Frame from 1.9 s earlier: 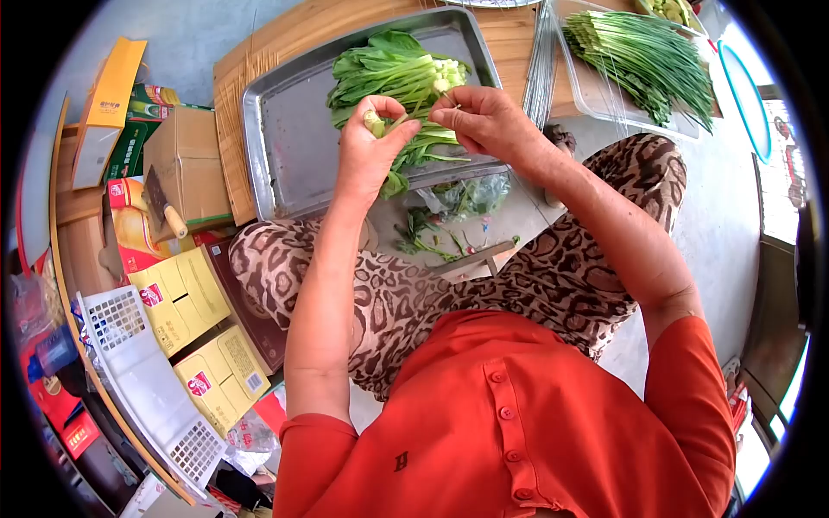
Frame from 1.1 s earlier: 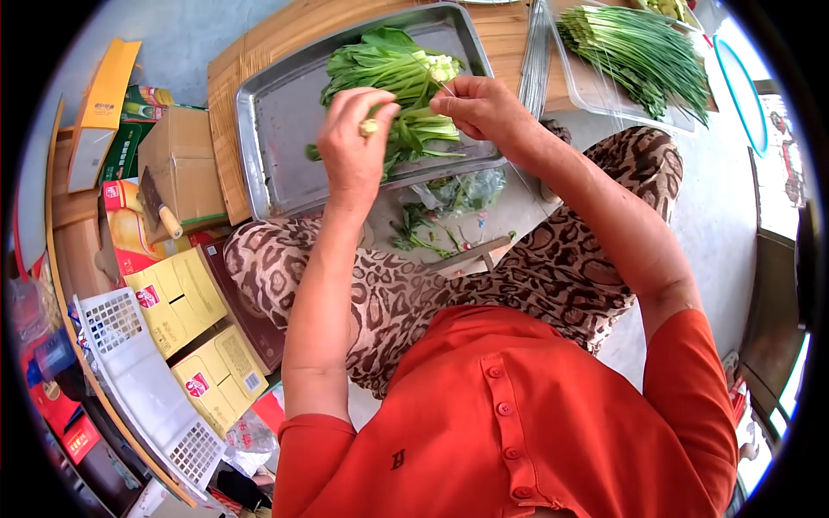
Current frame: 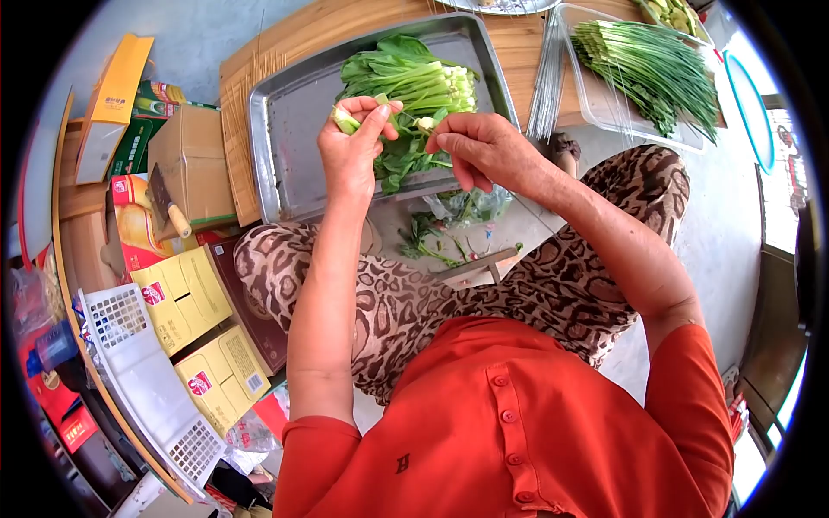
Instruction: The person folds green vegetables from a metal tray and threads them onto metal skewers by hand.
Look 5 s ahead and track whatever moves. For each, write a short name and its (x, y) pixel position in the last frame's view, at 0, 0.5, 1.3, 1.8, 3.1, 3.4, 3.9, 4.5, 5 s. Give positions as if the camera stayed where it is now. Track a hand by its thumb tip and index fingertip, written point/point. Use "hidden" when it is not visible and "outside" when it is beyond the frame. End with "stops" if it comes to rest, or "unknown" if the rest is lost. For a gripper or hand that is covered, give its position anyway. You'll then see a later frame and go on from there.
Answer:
metal skewer with threaded greens: (422, 132) (422, 132) (448, 143) (449, 141) (421, 133) (420, 133) (422, 134) (425, 117) (420, 130)
small bunch of bok choy: (364, 123) (373, 125) (426, 142) (421, 149) (380, 127) (379, 127) (380, 128) (383, 124) (375, 122)
left hand: (388, 108)/(375, 104) (396, 110)/(387, 107) (453, 143)/(447, 133) (425, 125)/(440, 122) (390, 111)/(380, 105) (388, 111)/(378, 106) (389, 111)/(380, 103) (390, 109)/(395, 96) (371, 104)/(380, 96)
right hand: (442, 136)/(437, 156) (442, 136)/(437, 155) (436, 131)/(437, 131) (441, 118)/(444, 120) (442, 139)/(431, 155) (441, 140)/(430, 154) (447, 139)/(433, 156) (452, 120)/(439, 135) (446, 134)/(434, 147)

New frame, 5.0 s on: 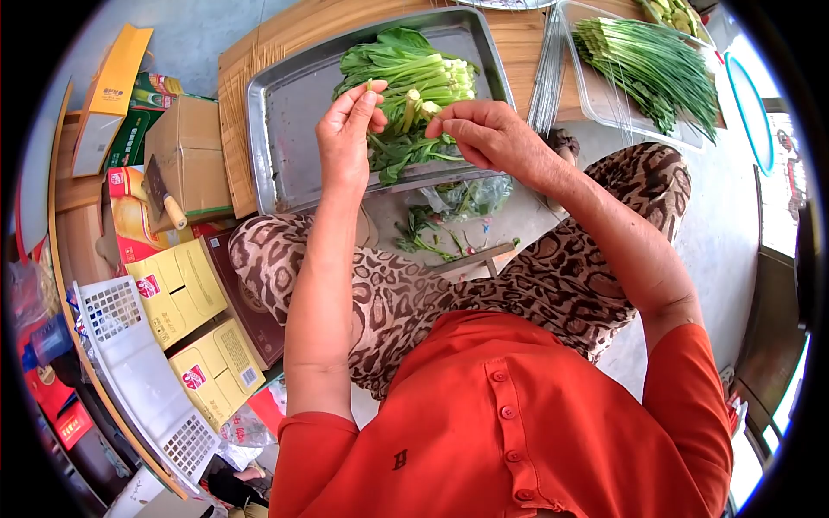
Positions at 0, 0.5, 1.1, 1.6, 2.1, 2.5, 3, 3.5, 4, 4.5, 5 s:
metal skewer with threaded greens: (420, 119) (417, 122) (418, 122) (407, 127) (458, 123) (571, 68) (600, 74) (590, 71) (577, 72) (564, 73) (460, 121)
small bunch of bok choy: (374, 111) (385, 113) (396, 119) (393, 129) hidden hidden hidden hidden hidden hidden hidden
handful of leafy green stalks: hidden hidden hidden hidden hidden hidden hidden hidden (406, 84) (328, 102) (374, 129)
left hand: (370, 93)/(379, 86) (378, 95)/(395, 87) (397, 103)/(408, 91) (388, 98)/(416, 96) (404, 112)/(420, 109) (415, 99)/(410, 92) (429, 77)/(426, 70) (425, 91)/(426, 71) (410, 88)/(406, 76) (299, 68)/(300, 60) (355, 98)/(361, 91)
right hand: (446, 123)/(434, 137) (445, 126)/(432, 143) (447, 126)/(437, 145) (451, 120)/(442, 142) (501, 113)/(489, 131) (610, 79)/(589, 87) (637, 88)/(614, 94) (627, 85)/(603, 91) unknown

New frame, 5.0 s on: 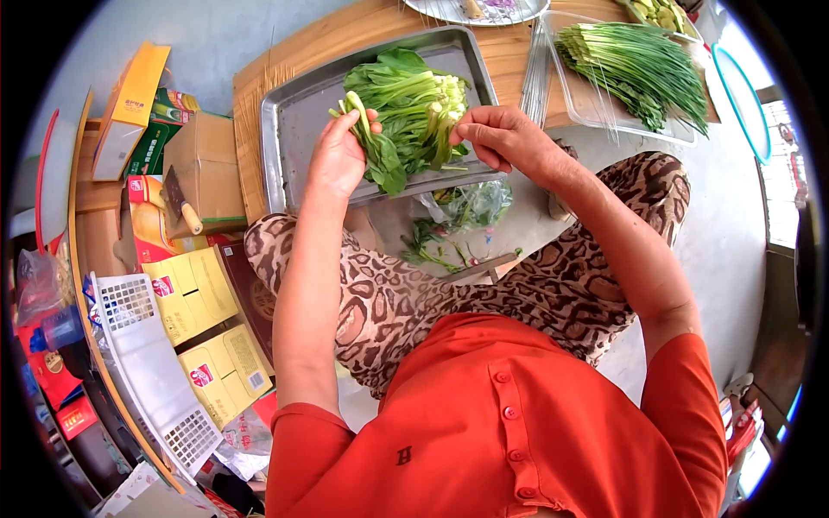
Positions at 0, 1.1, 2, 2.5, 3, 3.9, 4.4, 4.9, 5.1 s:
metal skewer with threaded greens: (443, 127) (417, 132) (420, 133) (419, 133) (420, 134) (422, 135) (422, 135) (420, 123) (419, 118)
left hand: (354, 113)/(360, 106) (370, 109)/(368, 103) (369, 106)/(373, 98) (374, 109)/(370, 101) (378, 111)/(367, 104) (376, 109)/(369, 104) (389, 116)/(382, 109) (374, 104)/(387, 97) (360, 102)/(369, 96)
right hand: (463, 128)/(458, 146) (439, 127)/(438, 146) stops

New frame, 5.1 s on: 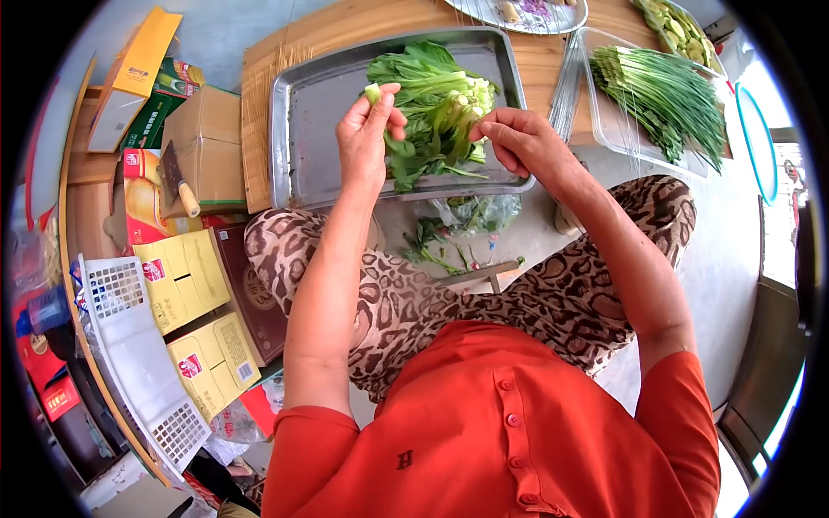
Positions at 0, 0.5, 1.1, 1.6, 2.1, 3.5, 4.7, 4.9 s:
metal skewer with threaded greens: (456, 123) (451, 128) (447, 135) (450, 135) (450, 132) (440, 138) (437, 140) (432, 142)
handful of leafy green stalks: (392, 137) (393, 137) (403, 138) (410, 141) (411, 139) (411, 144) (413, 152) (409, 160)
left hand: (392, 95)/(400, 89) (391, 94)/(401, 88) (401, 102)/(401, 98) (402, 101)/(413, 101) (405, 101)/(414, 100) (411, 109)/(400, 104) (430, 121)/(439, 110) (432, 125)/(439, 114)
right hand: (486, 124)/(476, 142) (482, 132)/(474, 149) (475, 139)/(470, 156) (477, 138)/(471, 155) (478, 136)/(472, 153) (472, 142)/(468, 160) (483, 140)/(476, 158) (484, 143)/(478, 158)

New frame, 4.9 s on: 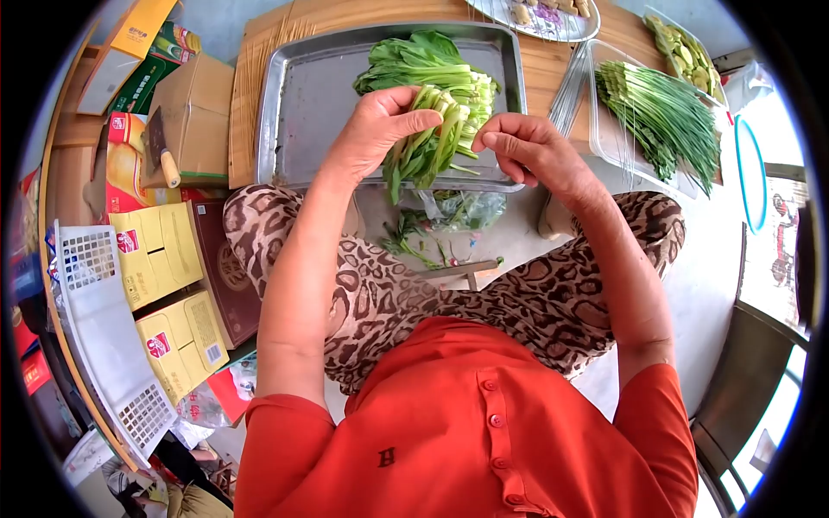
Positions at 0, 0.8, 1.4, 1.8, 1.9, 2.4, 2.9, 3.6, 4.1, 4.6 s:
metal skewer with threaded greens: (434, 129) (535, 50) (608, 50) (611, 56) (609, 55) (610, 60) (573, 68) (460, 123) stops
few slender green stalks: hidden hidden hidden hidden hidden (431, 96) (358, 86) (378, 111) (390, 117) (389, 119)
left hand: (436, 112)/(444, 103) (397, 92)/(403, 88) (452, 117)/(455, 99) (449, 117)/(453, 107) (452, 120)/(457, 108) (437, 100)/(436, 94) (345, 48)/(361, 53) (367, 72)/(383, 78) (377, 73)/(397, 77) (383, 77)/(396, 83)
right hand: (488, 136)/(479, 151) (590, 72)/(568, 77) (641, 71)/(613, 68) (639, 80)/(613, 79) (637, 79)/(612, 79) (634, 81)/(611, 83) (605, 84)/(582, 93) (490, 129)/(481, 148) (486, 131)/(478, 149) unknown

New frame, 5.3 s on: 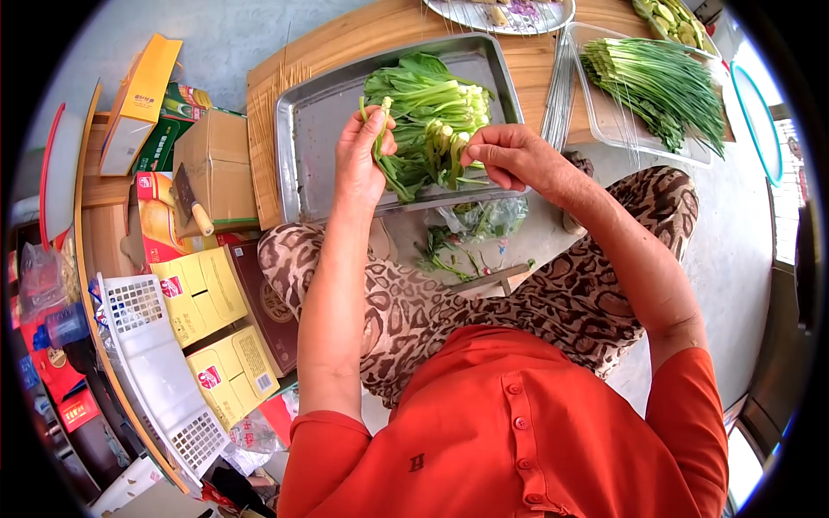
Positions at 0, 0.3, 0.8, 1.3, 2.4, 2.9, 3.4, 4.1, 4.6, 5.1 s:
metal skewer with threaded greens: (444, 148) (445, 147) (447, 150) (443, 145) hidden (435, 152) (436, 158) (437, 167) (439, 167) hidden
few slender green stalks: (383, 153) (383, 154) (384, 157) (406, 160) (390, 158) (397, 163) stops
left hand: (376, 114)/(381, 113) (380, 117)/(384, 115) (386, 120)/(391, 120) (402, 121)/(417, 123) (365, 119)/(395, 117) (373, 124)/(401, 117) (388, 128)/(402, 120) (381, 127)/(399, 107) stops

